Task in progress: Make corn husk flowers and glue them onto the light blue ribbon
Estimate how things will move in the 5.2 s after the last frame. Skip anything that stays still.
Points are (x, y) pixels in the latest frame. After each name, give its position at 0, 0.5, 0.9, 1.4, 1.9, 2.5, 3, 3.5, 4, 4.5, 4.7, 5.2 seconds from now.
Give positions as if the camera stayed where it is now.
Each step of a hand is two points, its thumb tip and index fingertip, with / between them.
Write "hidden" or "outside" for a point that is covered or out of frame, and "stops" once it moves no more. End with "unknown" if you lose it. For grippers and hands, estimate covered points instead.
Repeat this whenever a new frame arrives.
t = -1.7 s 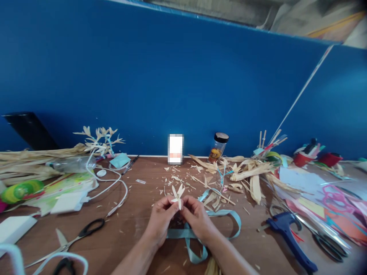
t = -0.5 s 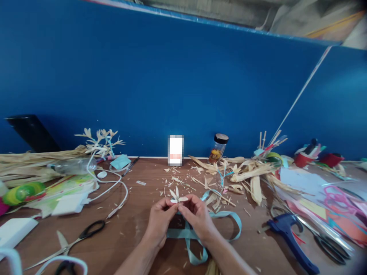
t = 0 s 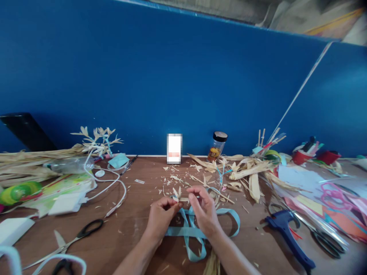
left hand: (182, 203)/(179, 208) (183, 206)/(181, 215) (183, 206)/(181, 214) (182, 205)/(181, 210) (182, 206)/(182, 212) (181, 204)/(180, 212) (182, 205)/(184, 212) (181, 206)/(182, 216) (183, 206)/(183, 215) (183, 206)/(179, 213) (181, 204)/(174, 210) (182, 205)/(175, 207)
right hand: (192, 195)/(188, 193) (189, 202)/(183, 200) (189, 201)/(185, 203) (192, 197)/(184, 194) (189, 200)/(184, 200) (187, 200)/(187, 185) (185, 201)/(186, 186) (184, 202)/(185, 187) (184, 202)/(186, 187) (190, 195)/(186, 189) (187, 199)/(184, 190) (176, 214)/(176, 212)

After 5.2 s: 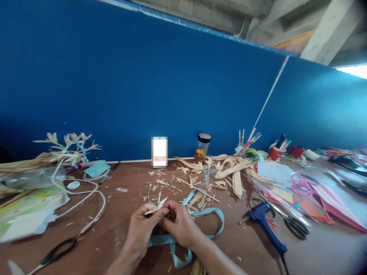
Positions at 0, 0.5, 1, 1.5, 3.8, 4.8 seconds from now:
small corn husk flower: (157, 205) (156, 203) (137, 190) (93, 170) (133, 164) (133, 164)
left hand: (166, 210)/(160, 213) (168, 209)/(162, 213) (149, 194)/(148, 195) (113, 173)/(112, 174) (119, 166)/(115, 165) (124, 191)/(125, 182)
right hand: (160, 220)/(161, 218) (162, 213)/(161, 219) (162, 213)/(161, 207) (167, 208)/(166, 215) (168, 208)/(162, 205) (157, 219)/(152, 191)

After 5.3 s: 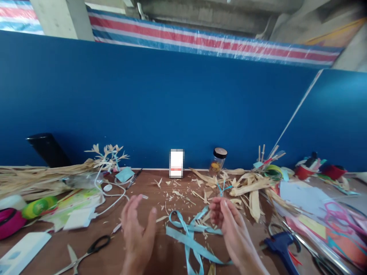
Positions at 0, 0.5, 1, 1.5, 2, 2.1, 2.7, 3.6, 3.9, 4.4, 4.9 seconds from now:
husk flower sprig with blue stems: (222, 189) (222, 189) (222, 186) (203, 188) (178, 213) (178, 213) (181, 222) stops
left hand: (153, 210)/(141, 195) (160, 224)/(162, 224) (165, 241)/(168, 225) (175, 228)/(178, 221) (175, 224)/(177, 228) (176, 227)/(177, 232) (182, 234)/(182, 230) (178, 232)/(177, 238) (177, 230)/(176, 229) (175, 229)/(175, 226) (176, 225)/(175, 224)
right hand: (220, 204)/(212, 203) (217, 208)/(214, 205) (222, 194)/(222, 193) (209, 208)/(209, 206) (186, 237)/(185, 235) (185, 236)/(183, 238) (186, 236)/(184, 240) (182, 241)/(180, 247) (185, 238)/(183, 243) (183, 240)/(183, 243) (182, 242)/(184, 248)

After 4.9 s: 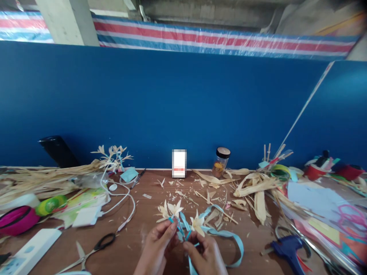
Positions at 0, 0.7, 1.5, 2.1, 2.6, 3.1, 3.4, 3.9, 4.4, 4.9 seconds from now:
husk flower sprig with blue stems: (182, 221) (180, 221) (195, 208) (242, 173) (239, 174) (239, 174) (239, 174) (239, 174) (239, 174) hidden
light blue ribbon: (210, 233) (210, 233) (210, 233) (210, 233) (210, 233) (202, 246) (217, 214) (218, 206) (218, 201) (229, 201)
left hand: (177, 226)/(177, 224) (179, 225)/(177, 225) (182, 228)/(181, 220) (179, 240)/(182, 229) (172, 231)/(175, 221) (158, 225)/(153, 213) (149, 225)/(148, 214) (144, 228)/(145, 215) (151, 225)/(150, 213) (153, 225)/(150, 214)
right hand: (184, 242)/(186, 249) (183, 245)/(184, 247) (197, 227)/(197, 236) (241, 177)/(238, 177) (218, 182)/(218, 179) (191, 224)/(185, 216) (215, 187)/(211, 183) (179, 235)/(181, 227) (210, 219)/(205, 218) (246, 179)/(240, 176)

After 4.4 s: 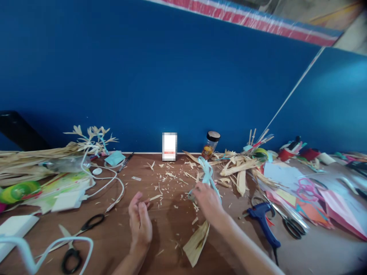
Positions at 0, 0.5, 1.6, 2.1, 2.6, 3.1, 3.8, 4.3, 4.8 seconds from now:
light blue ribbon: (206, 180) (216, 179) stops
thin corn husk strip: hidden hidden hidden (174, 196) (174, 214) (172, 219) (171, 208) (169, 213) (166, 219)
left hand: (141, 204)/(140, 194) (143, 203)/(140, 194) (141, 204)/(138, 194) (160, 206)/(161, 199) (170, 214)/(176, 215) (176, 214)/(168, 224) (167, 199)/(173, 199) (170, 206)/(166, 217) (167, 213)/(157, 218)
right hand: (198, 195)/(194, 195) (233, 160)/(227, 157) (191, 183)/(188, 185) (180, 197)/(179, 197) (174, 218)/(179, 219) (171, 224)/(174, 231) (176, 203)/(167, 219) (167, 218)/(170, 222) (162, 228)/(173, 222)

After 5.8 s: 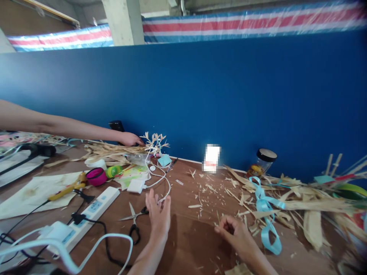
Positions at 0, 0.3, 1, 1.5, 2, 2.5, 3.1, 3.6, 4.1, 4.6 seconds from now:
broad corn husk piece: (238, 270) (238, 270) (238, 270) (238, 270) (238, 270) (238, 270) (238, 270) (238, 270) (238, 270) (242, 261)
right hand: (215, 227)/(223, 233) (217, 226)/(223, 232) (220, 215)/(218, 221) (218, 218)/(216, 226) (216, 222)/(217, 229) (220, 217)/(213, 223) (216, 223)/(218, 225) (216, 253)/(214, 249) outside (252, 267)/(249, 264)

